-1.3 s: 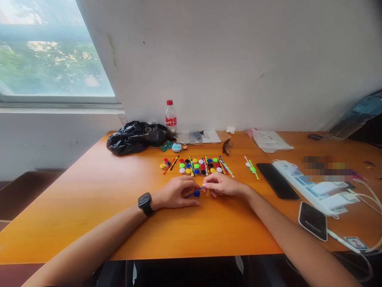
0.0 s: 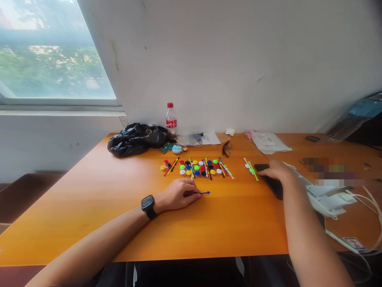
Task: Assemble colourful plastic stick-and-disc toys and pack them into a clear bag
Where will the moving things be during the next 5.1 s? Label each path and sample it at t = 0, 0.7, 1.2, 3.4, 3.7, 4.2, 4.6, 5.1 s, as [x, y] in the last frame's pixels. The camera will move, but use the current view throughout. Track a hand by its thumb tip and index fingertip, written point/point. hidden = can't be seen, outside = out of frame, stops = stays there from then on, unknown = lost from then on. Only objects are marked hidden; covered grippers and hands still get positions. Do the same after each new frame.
right hand: [257, 172]/[263, 169] [256, 171]/[266, 168] [256, 171]/[265, 168] [259, 174]/[265, 168] [260, 174]/[265, 165] [255, 168]/[268, 167] [255, 168]/[268, 167] [200, 182]/[202, 187]

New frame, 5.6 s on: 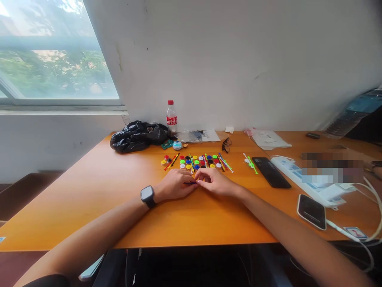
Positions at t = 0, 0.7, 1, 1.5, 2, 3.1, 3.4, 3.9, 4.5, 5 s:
blue plastic disc: hidden [193, 185] [193, 187] [193, 186] [193, 185] [193, 185] [193, 185] [193, 185] [209, 186] [229, 181]
blue plastic stick: [197, 184] [193, 185] [193, 186] [193, 185] [193, 184] [193, 184] [193, 184] [193, 184] [208, 185] [228, 180]
red plastic disc: [166, 157] [166, 157] [166, 157] [166, 157] [166, 157] [163, 162] [162, 163] [160, 161] [186, 178] [189, 180]
left hand: [197, 185]/[195, 187] [195, 188]/[194, 189] [196, 189]/[191, 191] [196, 189]/[192, 191] [174, 163]/[171, 169] [172, 165]/[171, 164] [170, 165]/[169, 160] [167, 160]/[167, 158] [188, 181]/[193, 179] [177, 168]/[178, 168]
right hand: [195, 182]/[195, 181] [194, 183]/[195, 182] [193, 183]/[194, 183] [193, 185]/[194, 183] [199, 174]/[199, 177] [202, 176]/[202, 180] [202, 177]/[203, 181] [201, 178]/[198, 176] [204, 189]/[206, 191] [234, 187]/[227, 186]

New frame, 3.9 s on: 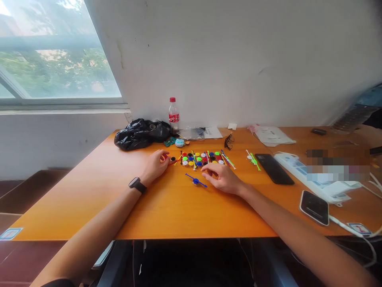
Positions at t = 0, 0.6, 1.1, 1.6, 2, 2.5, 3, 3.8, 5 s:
blue plastic disc: [196, 181] [211, 182] [232, 178] hidden hidden hidden [250, 170] stops
blue plastic stick: [196, 180] [211, 181] [231, 176] hidden hidden hidden [251, 169] stops
red plastic disc: [164, 159] [189, 175] [191, 177] [191, 177] [191, 177] [191, 177] [191, 177] [194, 177] [194, 179]
red plastic stick: [173, 160] [173, 160] hidden hidden hidden [175, 158] [193, 174] [195, 176] [196, 177]
left hand: [170, 158]/[170, 156] [191, 177]/[196, 175] [180, 165]/[181, 165] [172, 163]/[171, 166] [171, 163]/[170, 168] [176, 159]/[175, 162] [187, 171]/[189, 175] [196, 179]/[198, 178] [195, 184]/[199, 182]
right hand: [204, 175]/[200, 173] [206, 186]/[209, 188] [237, 183]/[230, 183] unknown

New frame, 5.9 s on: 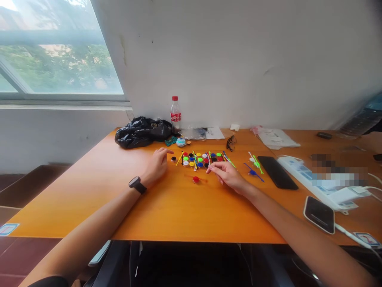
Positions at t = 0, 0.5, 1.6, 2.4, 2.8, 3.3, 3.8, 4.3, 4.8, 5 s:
red plastic disc: [196, 179] [196, 179] [196, 179] [207, 180] [231, 178] [238, 177] [247, 175] [256, 174] stops
red plastic stick: [197, 179] [197, 179] [197, 179] [203, 177] [229, 177] [238, 176] [247, 175] [258, 174] stops
yellow plastic disc: [163, 165] [163, 165] [163, 165] [163, 165] [163, 165] [176, 178] [178, 178] [198, 182] stops
yellow plastic stick: [179, 159] [179, 159] [175, 157] [169, 163] [169, 163] hidden hidden hidden [172, 161] [171, 162]
black plastic disc: [174, 159] [174, 159] [171, 165] [166, 165] stops
black plastic stick: [182, 159] [182, 159] [176, 158] [172, 163] stops
left hand: [165, 157]/[173, 154] [173, 160]/[172, 161] [178, 165]/[178, 167] [169, 164]/[176, 167] [167, 173]/[174, 169] [180, 183]/[182, 181] [178, 182]/[179, 179] [184, 167]/[183, 167] [170, 163]/[165, 166] [168, 162]/[166, 165]
right hand: [208, 165]/[208, 174] [208, 166]/[208, 175] [207, 168]/[208, 176] [204, 185]/[200, 185] [228, 185]/[229, 186] [250, 175]/[252, 176] [238, 158]/[244, 162] [204, 186]/[198, 180] [203, 189]/[198, 183] [202, 188]/[199, 183]

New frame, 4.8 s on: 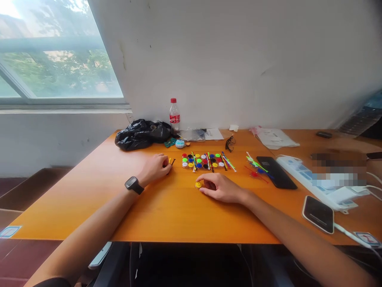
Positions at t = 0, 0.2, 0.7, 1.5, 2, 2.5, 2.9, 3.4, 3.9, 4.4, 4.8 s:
yellow plastic stick: [171, 163] [170, 163] [169, 162] [168, 160] [181, 162] [199, 178] [200, 183] [197, 179] [194, 180] stops
left hand: [169, 164]/[165, 168] [167, 163]/[166, 166] [169, 163]/[166, 167] [167, 161]/[166, 163] [183, 165]/[181, 165] [196, 180]/[198, 182] [198, 186]/[200, 185] [194, 183]/[195, 184] [195, 184]/[195, 180] [184, 165]/[186, 163] [174, 163]/[172, 161]
right hand: [201, 190]/[197, 184] [201, 189]/[198, 184] [200, 187]/[197, 183] [202, 182]/[196, 172] [203, 176]/[200, 162] [201, 179]/[201, 181] [203, 182]/[203, 182] [200, 179]/[200, 179] [200, 174]/[201, 176] [205, 167]/[215, 183] [206, 166]/[214, 182]

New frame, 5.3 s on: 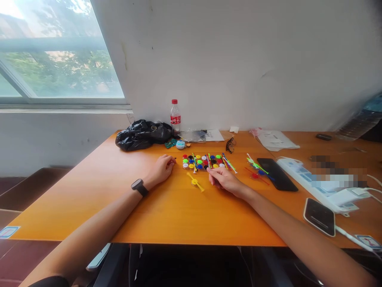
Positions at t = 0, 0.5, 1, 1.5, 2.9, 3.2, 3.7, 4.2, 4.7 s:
yellow plastic stick: [195, 182] [195, 182] [195, 182] [195, 182] [209, 182] [236, 182] stops
black plastic disc: [164, 168] [164, 168] [164, 168] [164, 167] [184, 180] [185, 183] [188, 181] [194, 181] [196, 183]
black plastic stick: [173, 160] [167, 150] [164, 158] [167, 164] [192, 182] [193, 183] [194, 181] [194, 181] [197, 183]
left hand: [174, 163]/[176, 164] [169, 151]/[168, 152] [169, 163]/[166, 158] [169, 170]/[167, 164] [199, 187]/[198, 177] [197, 189]/[199, 177] [196, 184]/[198, 179] [197, 186]/[200, 181] [196, 182]/[197, 171]
right hand: [207, 168]/[213, 184] [206, 169]/[213, 184] [205, 170]/[210, 183] [205, 171]/[210, 183] [207, 182]/[206, 177] [200, 186]/[196, 188] [202, 182]/[196, 186] [202, 182]/[198, 187] [204, 176]/[200, 176]

